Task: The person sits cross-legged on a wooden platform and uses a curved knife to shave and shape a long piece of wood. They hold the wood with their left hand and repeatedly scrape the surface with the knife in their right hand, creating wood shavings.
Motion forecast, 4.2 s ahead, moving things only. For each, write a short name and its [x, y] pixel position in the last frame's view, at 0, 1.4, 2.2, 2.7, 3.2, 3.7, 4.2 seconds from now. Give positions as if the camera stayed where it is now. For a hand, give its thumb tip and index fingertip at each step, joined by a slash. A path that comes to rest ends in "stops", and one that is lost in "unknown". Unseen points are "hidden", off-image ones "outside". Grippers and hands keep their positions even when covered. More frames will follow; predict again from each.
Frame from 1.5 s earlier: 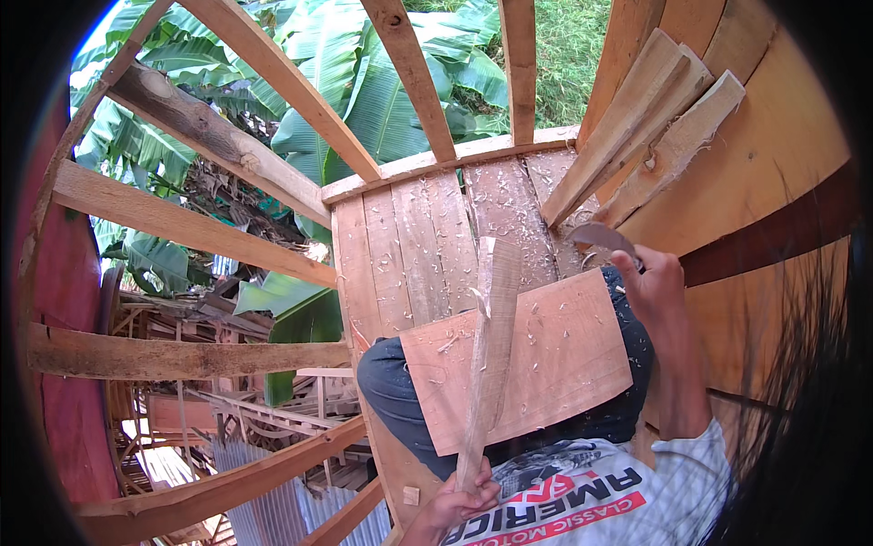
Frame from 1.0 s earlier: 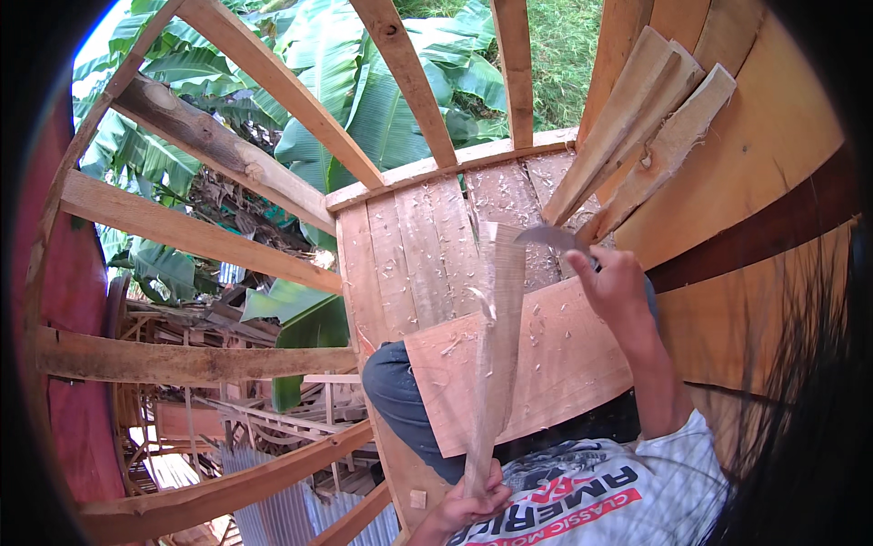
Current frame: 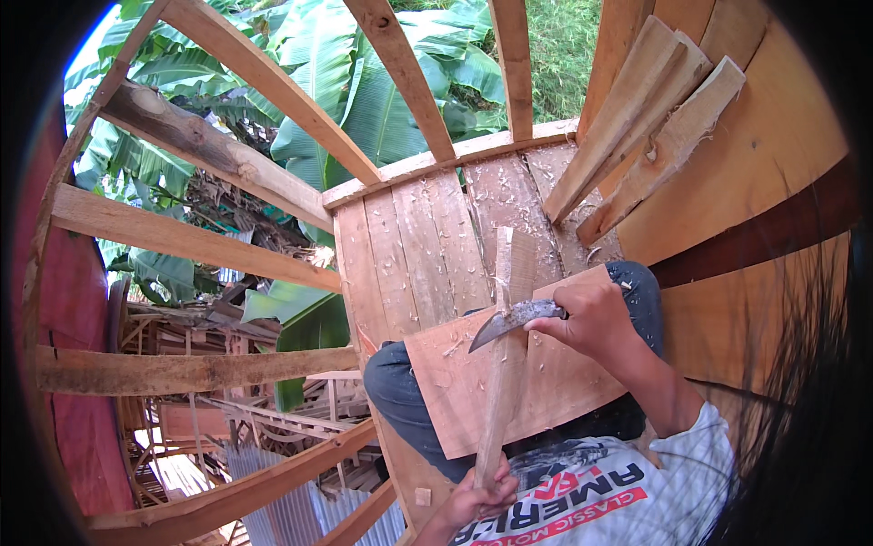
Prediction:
curved knife with wooden handle: [528, 311] [541, 328] [547, 339] [544, 354] [548, 343] [544, 381] [556, 346]
long tapered piece of wood: [506, 362] [508, 372] [509, 387] [518, 394] [524, 391] stops
left hand: [500, 497]/[495, 478] [478, 498]/[480, 481] [470, 495]/[477, 479] [482, 493]/[488, 482] [490, 491]/[495, 480] stops
right hand: [530, 330]/[570, 315] [581, 360]/[573, 347] [575, 375]/[567, 377] [575, 386]/[570, 392] [578, 369]/[579, 353] [576, 398]/[573, 404] [578, 385]/[576, 385]

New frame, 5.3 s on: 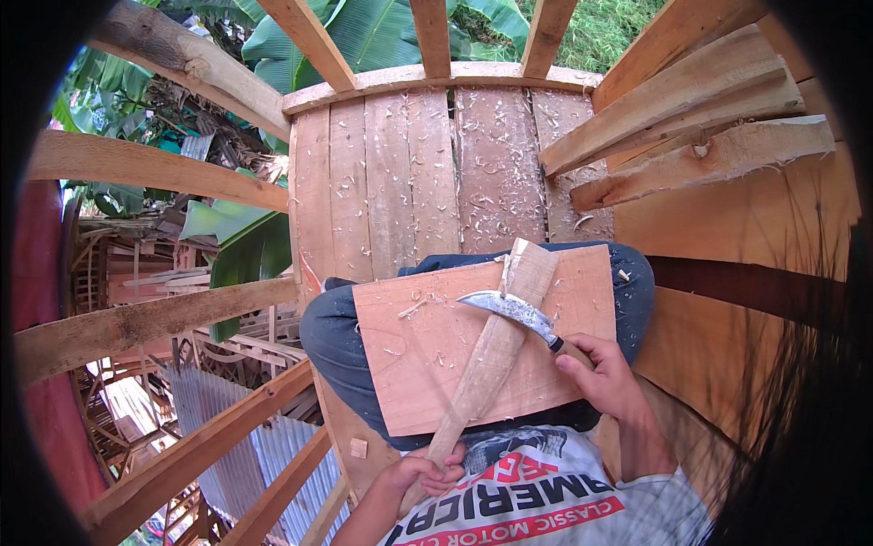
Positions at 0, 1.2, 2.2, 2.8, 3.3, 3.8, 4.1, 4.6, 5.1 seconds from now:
curved knife with wooden handle: [532, 318] [505, 378] [529, 367] [573, 311] [527, 340] [555, 301] [522, 344] [513, 345] [527, 317]
long tapered piece of wood: [487, 366] [494, 362] [506, 350] [508, 363] [496, 358] [495, 357] [492, 358] stops
left hand: [438, 477]/[445, 462] [438, 475]/[444, 461] [459, 471]/[456, 461] [462, 473]/[461, 464] [455, 475]/[455, 461] [459, 473]/[460, 462] [454, 472]/[457, 459] stops
right hand: [551, 375]/[547, 363] [549, 391]/[545, 378] [540, 383]/[574, 381] [577, 325]/[617, 333] [533, 365]/[574, 359] [562, 317]/[604, 322] [539, 346]/[581, 341] [535, 346]/[574, 341] [542, 337]/[573, 337]

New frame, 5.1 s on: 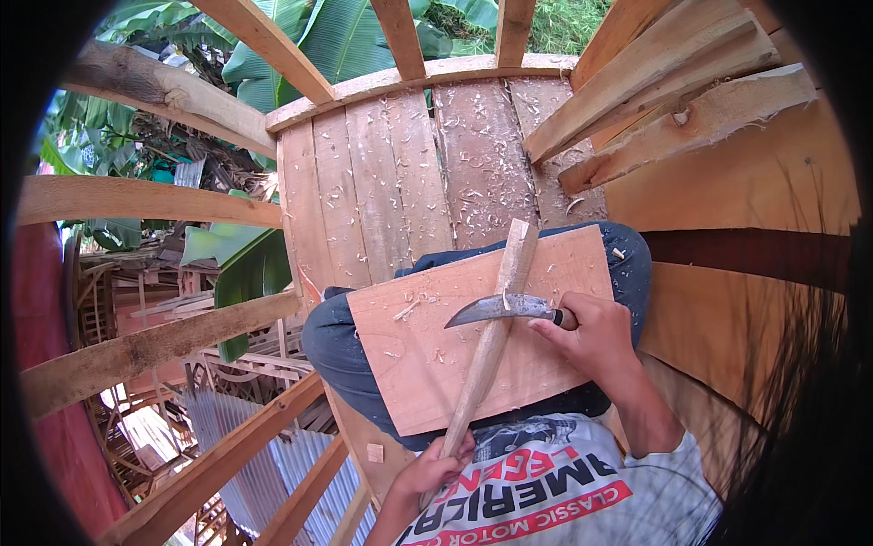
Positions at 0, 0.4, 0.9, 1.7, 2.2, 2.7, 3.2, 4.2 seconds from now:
curved knife with wooden handle: [522, 306] [540, 281] [531, 300] [507, 376] [526, 299] [525, 302] [527, 297] [510, 361]
right hand: [539, 324]/[571, 321] [579, 326]/[566, 323] [564, 346]/[559, 358] [551, 374]/[553, 385] [556, 351]/[554, 361] [550, 350]/[554, 340] [550, 365]/[549, 370] [558, 358]/[565, 356]

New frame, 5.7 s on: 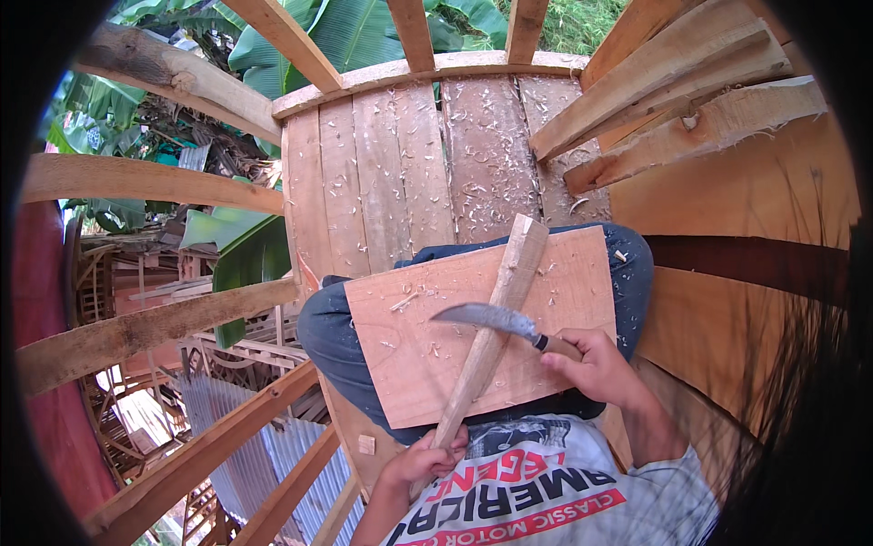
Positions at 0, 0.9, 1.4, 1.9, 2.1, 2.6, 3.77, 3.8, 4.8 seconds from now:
curved knife with wooden handle: [511, 322] [537, 288] [516, 339] [516, 323] [521, 327] [558, 257] [572, 309] [570, 307] [560, 303]
long tapered piece of wood: [488, 344] [487, 342] [489, 345] [485, 347] [485, 347] [498, 338] [573, 209] [562, 210] [517, 217]
left hand: [448, 464]/[457, 447] [451, 462]/[455, 448] [451, 461]/[453, 447] [450, 461]/[452, 448] [450, 463]/[452, 449] [447, 459]/[446, 439] [525, 408]/[497, 382] [524, 411]/[493, 383] [491, 411]/[455, 391]
right hand: [559, 342]/[559, 345] [557, 336]/[560, 338] [570, 341]/[575, 344] [562, 339]/[564, 343] [557, 360]/[559, 360] [566, 321]/[572, 314] [566, 338]/[596, 320] [563, 335]/[596, 317] [542, 331]/[596, 300]

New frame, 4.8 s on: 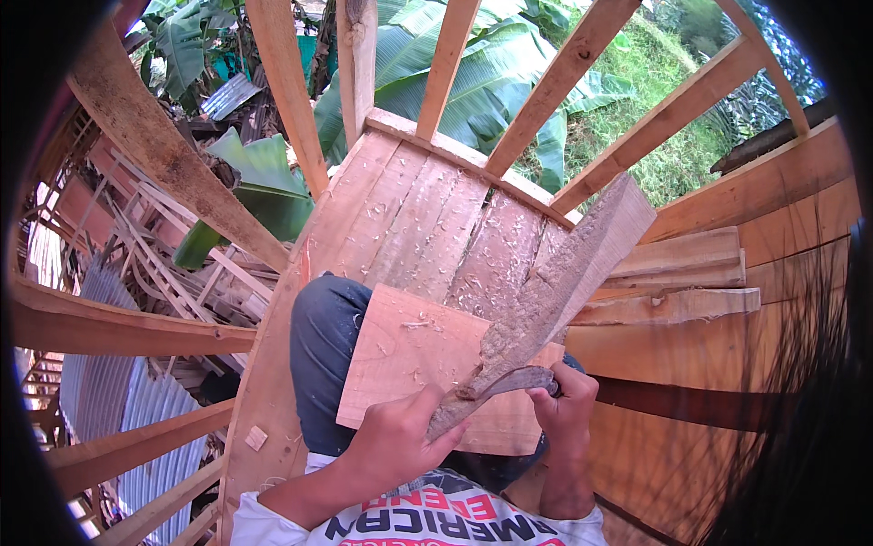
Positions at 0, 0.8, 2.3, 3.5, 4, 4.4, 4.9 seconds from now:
curved knife with wooden handle: [531, 377] [509, 391] [560, 350] [489, 398] [543, 382] [487, 407] [579, 350]
long tapered piece of wood: [548, 303] [549, 303] [522, 354] [503, 337] [504, 342] [517, 336] [516, 367]
left hand: [464, 428]/[440, 403] [461, 420]/[438, 399] [461, 452]/[437, 443] [446, 442]/[431, 427] [435, 446]/[430, 448] [447, 447]/[426, 450] [438, 463]/[425, 472]
right hand: [516, 388]/[551, 388] [495, 404]/[526, 402] [539, 363]/[561, 376] [478, 410]/[516, 404] [536, 391]/[548, 399] [481, 424]/[520, 415] [571, 369]/[579, 390]

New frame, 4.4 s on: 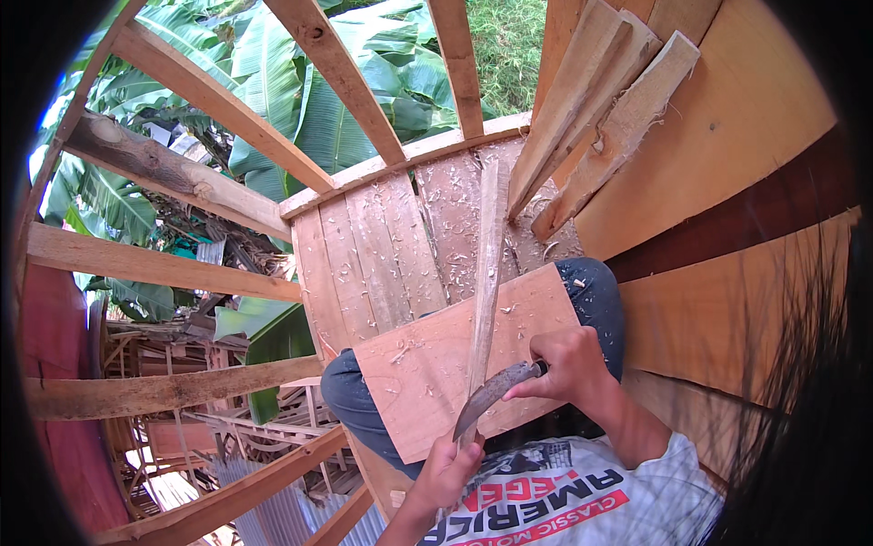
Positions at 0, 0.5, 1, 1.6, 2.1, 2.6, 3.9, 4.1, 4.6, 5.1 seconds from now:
curved knife with wooden handle: [505, 381] [559, 263] [492, 394] [504, 352] [593, 239] [500, 360] [511, 356] [552, 272] [524, 324] [516, 356]
long tapered piece of wood: [486, 300] [507, 327] [473, 320] [480, 323] [481, 331] [441, 293] [474, 304] [497, 329] [491, 322] [478, 318]
left hand: [477, 443]/[474, 450] [481, 459]/[488, 467] [460, 446]/[471, 457] [469, 449]/[476, 461] [464, 454]/[471, 467] [458, 428]/[447, 423] [482, 439]/[451, 441] [489, 452]/[459, 454] [485, 451]/[455, 447] [483, 447]/[452, 446]
right hand: [504, 402]/[548, 363] [556, 292]/[596, 295] [494, 415]/[536, 377] [496, 373]/[548, 332] [576, 257]/[607, 268] [493, 379]/[531, 362] [508, 375]/[560, 348] [546, 297]/[593, 301] [525, 335]/[571, 327] [514, 371]/[562, 348]

